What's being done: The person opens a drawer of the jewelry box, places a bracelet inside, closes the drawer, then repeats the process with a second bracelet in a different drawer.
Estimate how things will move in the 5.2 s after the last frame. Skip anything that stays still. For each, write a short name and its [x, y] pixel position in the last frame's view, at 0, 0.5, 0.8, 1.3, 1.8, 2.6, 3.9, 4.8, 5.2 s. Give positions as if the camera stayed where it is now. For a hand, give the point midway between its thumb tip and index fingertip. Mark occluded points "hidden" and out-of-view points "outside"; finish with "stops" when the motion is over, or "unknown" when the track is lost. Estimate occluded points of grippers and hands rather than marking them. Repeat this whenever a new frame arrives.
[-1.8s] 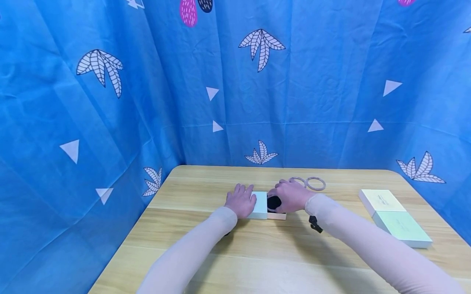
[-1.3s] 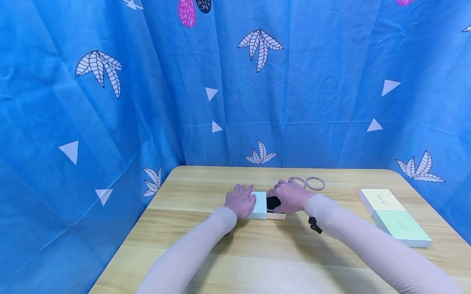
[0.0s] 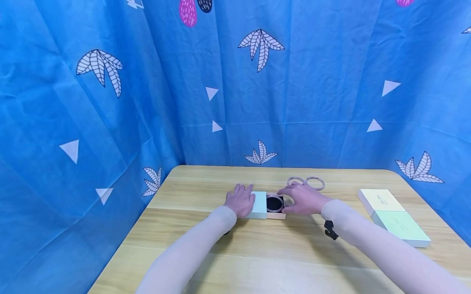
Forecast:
right hand: [277, 204] [278, 206] [278, 205] [277, 205] [274, 205] [270, 204] [266, 204] stops

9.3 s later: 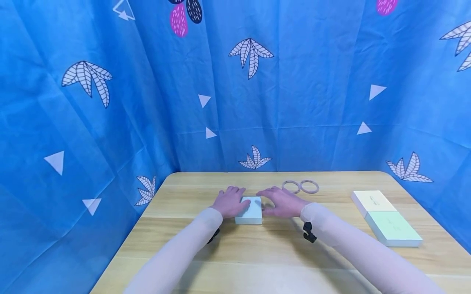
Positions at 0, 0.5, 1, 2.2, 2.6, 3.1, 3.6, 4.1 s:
light blue jewelry box with sliding drawer: [249, 210] [249, 210] [249, 210] [235, 209] [227, 209] [220, 209] stops
left hand: [245, 195] [247, 205] [244, 208] [230, 205] [222, 206] [216, 206] [212, 207] [214, 199]
right hand: [256, 205] [253, 209] [252, 210] [237, 207] [228, 208] [222, 209] stops

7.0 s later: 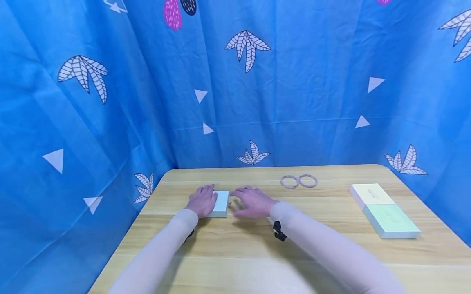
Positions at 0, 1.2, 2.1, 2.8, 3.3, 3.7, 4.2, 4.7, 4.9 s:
right hand: [228, 204] [280, 215] [318, 219] [343, 220] [353, 218] [364, 218] [369, 216] unknown

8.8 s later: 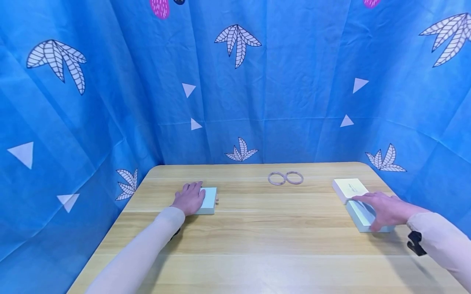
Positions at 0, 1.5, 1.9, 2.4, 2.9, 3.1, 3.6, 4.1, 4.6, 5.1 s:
mint green jewelry box: [369, 216] [354, 207] [341, 203] [325, 199] [312, 197] [307, 197] [296, 197] [286, 198] [278, 198] [271, 197]
right hand: [359, 217] [341, 208] [329, 203] [314, 200] [301, 198] [296, 197] [284, 197] [275, 198] [267, 198] [260, 198]

